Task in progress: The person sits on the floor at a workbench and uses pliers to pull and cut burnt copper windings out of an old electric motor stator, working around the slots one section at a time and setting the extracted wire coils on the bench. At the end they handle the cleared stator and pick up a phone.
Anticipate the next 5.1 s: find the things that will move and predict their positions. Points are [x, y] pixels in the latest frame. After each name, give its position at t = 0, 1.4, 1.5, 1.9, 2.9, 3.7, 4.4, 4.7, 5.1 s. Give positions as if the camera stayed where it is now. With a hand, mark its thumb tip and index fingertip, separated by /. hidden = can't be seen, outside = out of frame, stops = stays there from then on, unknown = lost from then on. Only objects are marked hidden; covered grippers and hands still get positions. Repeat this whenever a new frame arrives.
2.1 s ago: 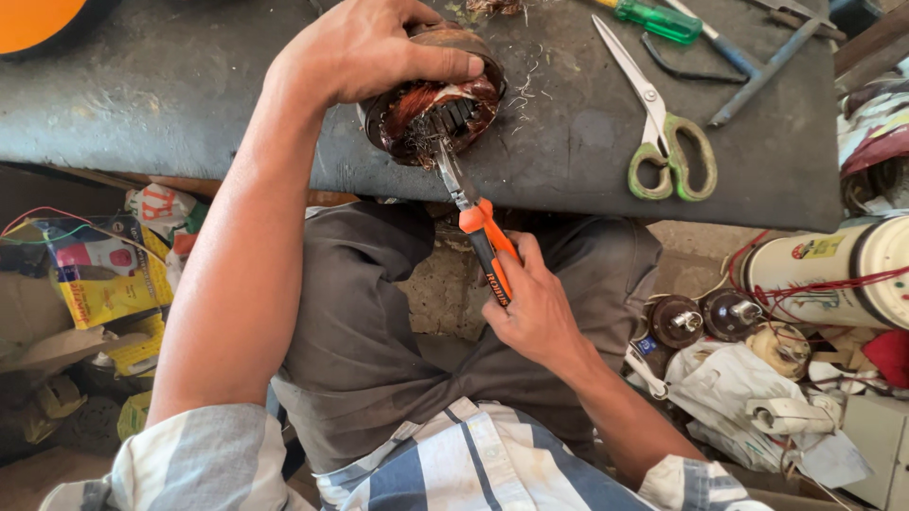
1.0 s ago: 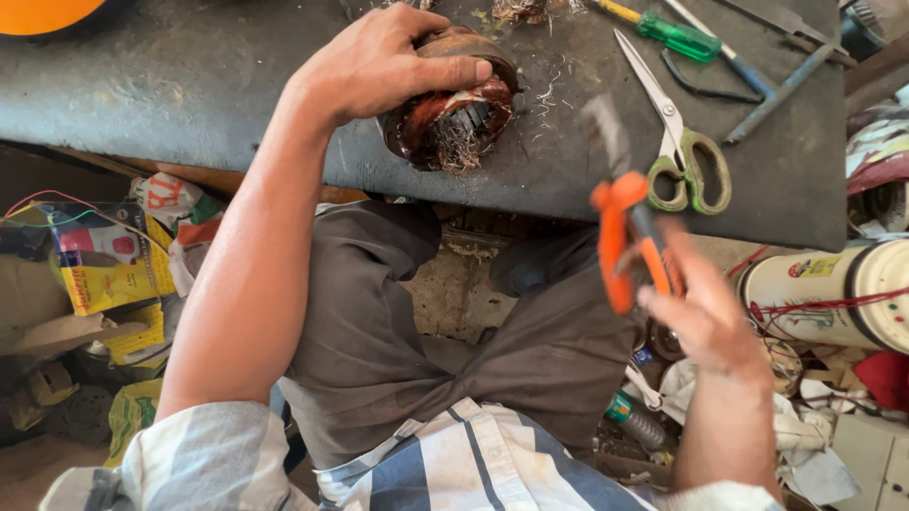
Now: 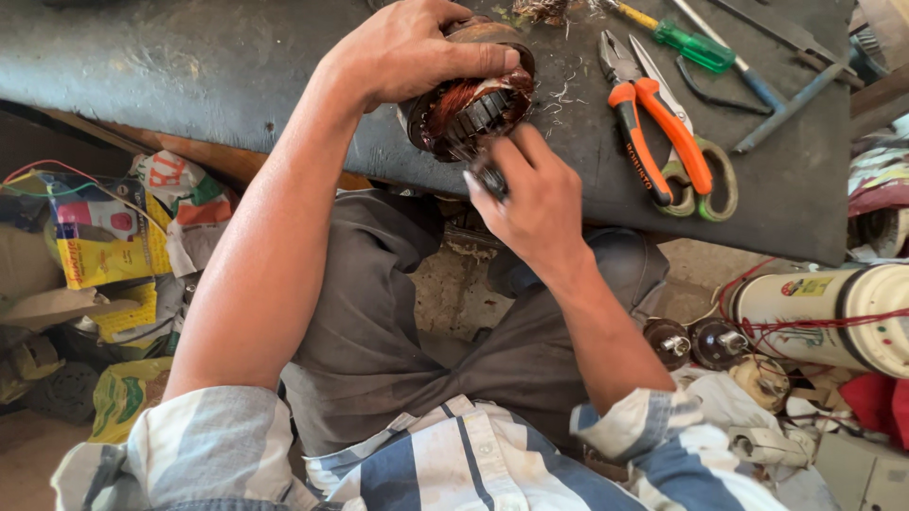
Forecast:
small clump of burnt wire: [480, 159] [487, 173] [482, 171] [508, 178] [493, 168] [497, 179] [497, 170] [522, 150] [520, 84]
left hand: [513, 68]/[463, 25] [464, 74]/[442, 38] [461, 73]/[440, 41] [476, 92]/[457, 44] [478, 91]/[451, 46] [462, 76]/[450, 50] [474, 91]/[444, 12] [466, 71]/[453, 19] [456, 63]/[443, 9]
right hand: [474, 181]/[493, 163] [468, 196]/[488, 145] [464, 194]/[478, 142] [500, 169]/[512, 159] [489, 175]/[495, 162] [481, 201]/[503, 150] [492, 192]/[504, 160] [435, 206]/[440, 198] [421, 161]/[463, 146]

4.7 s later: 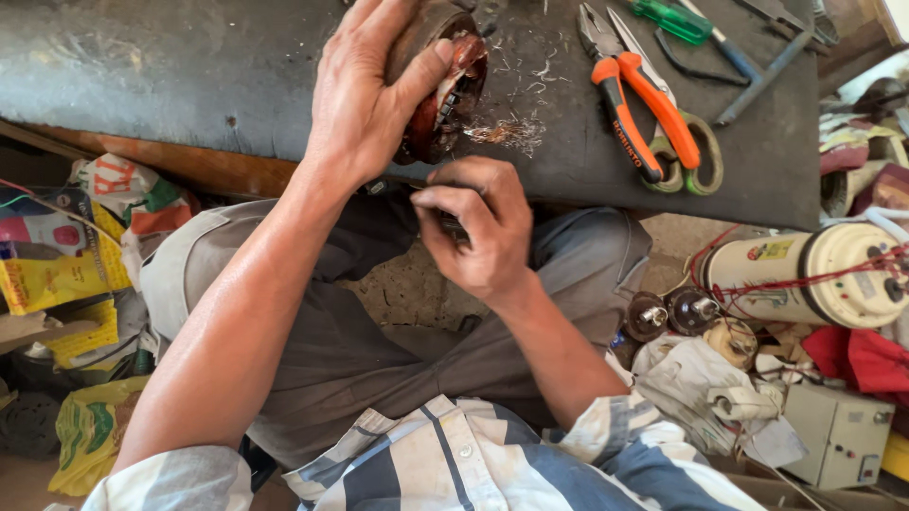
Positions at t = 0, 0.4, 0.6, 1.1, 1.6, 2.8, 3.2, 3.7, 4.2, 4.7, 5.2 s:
motor stator with copper windings: [435, 82] [434, 78] [449, 65] [480, 62] [479, 64] [500, 61] [510, 71] [511, 83] [502, 73] [507, 77] [515, 82]
orange-handled pliers: [618, 71] [618, 71] [618, 71] [613, 70] [617, 53] [535, 156] [531, 168] [507, 208] [508, 204] [508, 203] [488, 213]
small clump of burnt wire: [508, 133] [503, 63] hidden hidden hidden outside stops
left hand: [445, 51]/outside [434, 42]/outside [453, 59]/[430, 15] [502, 27]/outside [483, 21]/outside [517, 23]/outside [532, 41]/outside [530, 64]/[543, 2] [508, 39]/outside [513, 54]/outside [528, 66]/outside
right hand: [420, 198]/[426, 188] [401, 151]/[445, 132] [480, 116]/[506, 86] [593, 122]/[614, 84] [625, 106]/[645, 80] [575, 210]/[561, 172] [568, 225]/[570, 202] [513, 280]/[512, 264] [518, 281]/[531, 230] [515, 280]/[526, 236] [478, 287]/[469, 264]

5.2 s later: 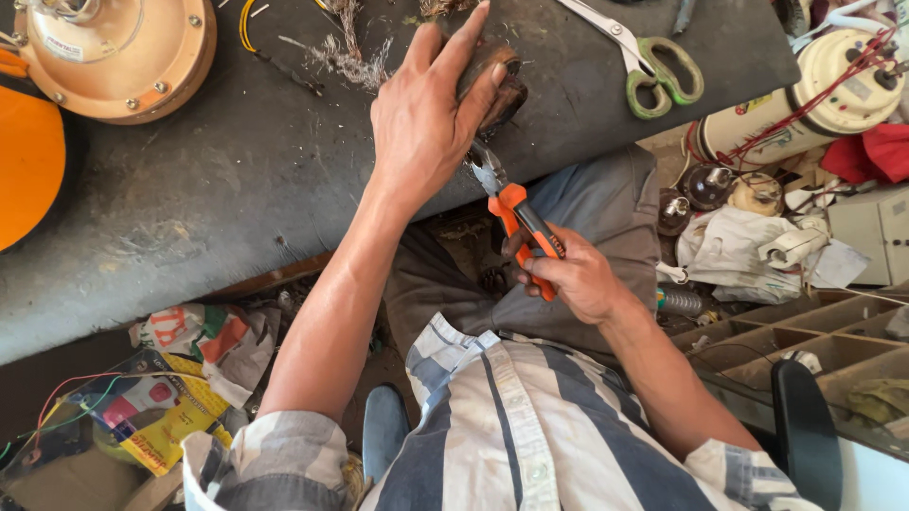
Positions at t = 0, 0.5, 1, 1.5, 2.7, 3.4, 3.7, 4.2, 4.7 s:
motor stator with copper windings: [489, 88] [480, 87] [463, 85] [455, 90] [454, 95] [461, 93] [474, 85] [465, 81] [468, 88]
orange-handled pliers: [508, 203] [498, 199] [512, 167] [502, 167] [528, 202] [504, 197] [498, 202] [508, 178] [506, 171]
left hand: [494, 70]/[475, 2] [477, 64]/outside [459, 64]/outside [443, 70]/[420, 14] [448, 81]/[423, 25] [466, 83]/[440, 21] [480, 71]/[456, 10] [459, 65]/[433, 8] [467, 72]/[444, 9]
right hand: [528, 268]/[510, 252] [519, 267]/[498, 243] [555, 222]/[543, 177] [542, 223]/[532, 211] [553, 260]/[548, 212] [528, 257]/[518, 219] [508, 264]/[492, 243] [541, 240]/[531, 188] [547, 229]/[536, 212]

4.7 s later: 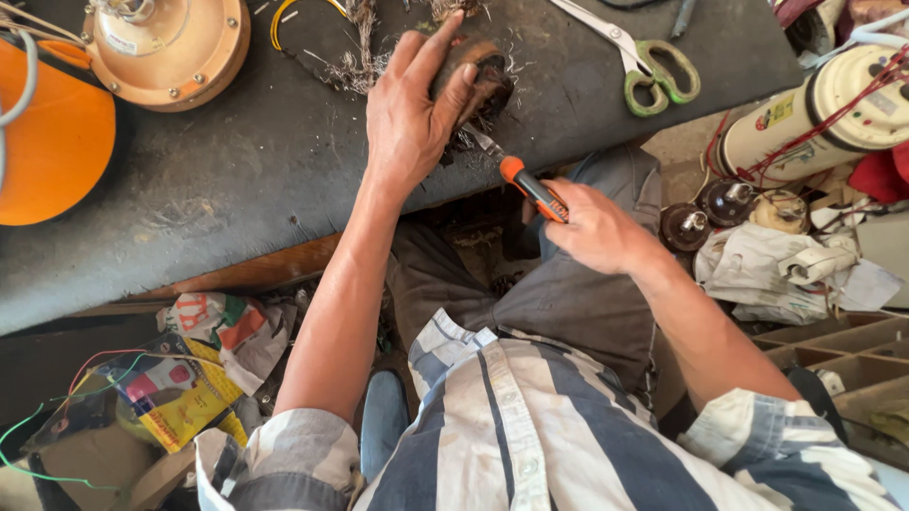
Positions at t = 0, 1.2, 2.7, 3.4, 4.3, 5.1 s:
motor stator with copper windings: [473, 85] [464, 79] [468, 70] [477, 65] [456, 62] [447, 67]
orange-handled pliers: [513, 170] [503, 211] [541, 186] [517, 171] [504, 152] [499, 147]
tangled burnt copper coil: hidden [461, 123] [461, 123] hidden [454, 96] [438, 125]
left hand: [471, 69]/[452, 12] [462, 60]/[444, 6] [470, 18]/outside [489, 28]/outside [441, 18]/outside [429, 42]/outside
right hand: [551, 227]/[541, 210] [562, 266]/[505, 233] [570, 258]/[540, 210] [549, 227]/[544, 183] [533, 202]/[529, 162] [541, 204]/[538, 177]

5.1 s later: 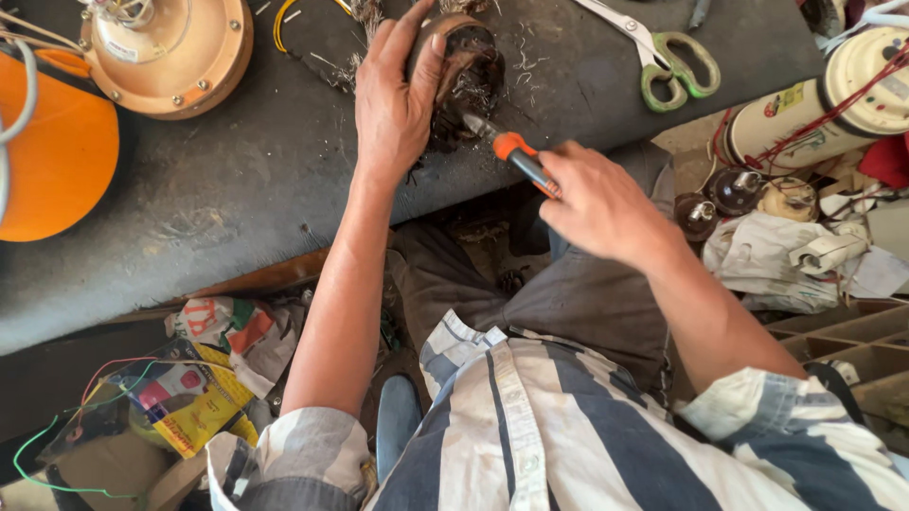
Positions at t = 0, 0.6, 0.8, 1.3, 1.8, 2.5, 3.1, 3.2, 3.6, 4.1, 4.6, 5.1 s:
motor stator with copper windings: [457, 65] [471, 64] [454, 66] [472, 68] [452, 67] [461, 81] [457, 92] [457, 91] [440, 96] [509, 119] stops
orange-handled pliers: [510, 146] [514, 154] [505, 154] [527, 161] [493, 154] [499, 168] [592, 51] [573, 41] [570, 48] stops
burnt wire bundle with yellow lead: [349, 68] [349, 68] [349, 68] [349, 68] [349, 68] [317, 113] [319, 134] [319, 134] [319, 134] [324, 118] [333, 100] [342, 81]
tangled burnt copper coil: [449, 125] [461, 126] [447, 124] [472, 113] [438, 126] hidden hidden hidden hidden [339, 74] [408, 17] [439, 23]
left hand: [438, 40]/outside [458, 42]/outside [432, 44]/outside [464, 49]/outside [418, 34]/outside [450, 67]/[440, 14] [441, 82]/[416, 20] [439, 83]/[416, 17] [383, 78]/[383, 5] [418, 33]/[425, 4] [400, 57]/outside [414, 11]/outside
right hand: [553, 202]/[549, 175] [546, 211]/[522, 190] [540, 213]/[513, 189] [562, 219]/[551, 173] [523, 213]/[494, 175] [560, 221]/[520, 192] [601, 112]/[612, 65] [573, 89]/[581, 26] [466, 126]/[439, 57] [517, 152]/[572, 96] [524, 149]/[575, 99] [518, 159]/[570, 104]

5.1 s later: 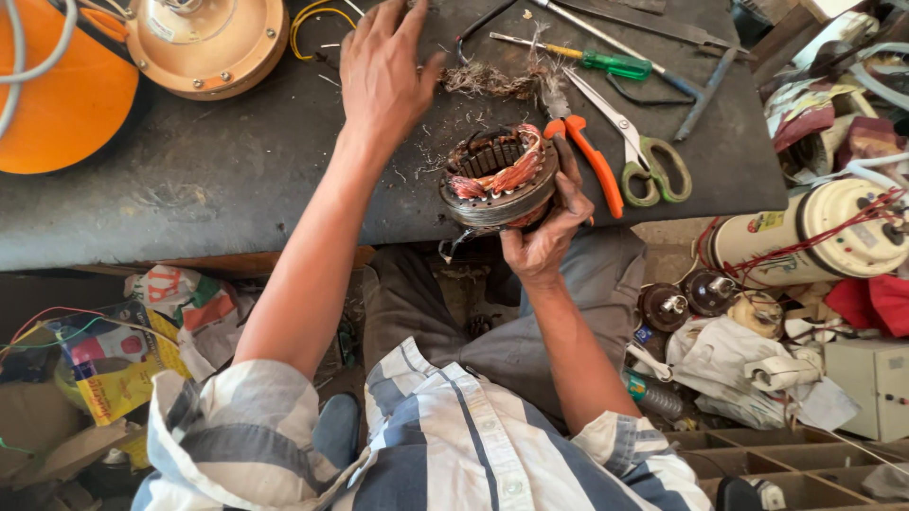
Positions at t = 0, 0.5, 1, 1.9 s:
motor stator with copper windings: [498, 180] [485, 155] [458, 146] [410, 131]
burnt wire bundle with yellow lead: [352, 103] [365, 88] stops
left hand: [441, 61]/[423, 2] [501, 212]/[464, 76] [440, 199]/[405, 84] [400, 177]/[344, 74]
right hand: [500, 214]/[557, 178] [511, 203]/[540, 149] [515, 196]/[520, 139] [482, 210]/[475, 206]

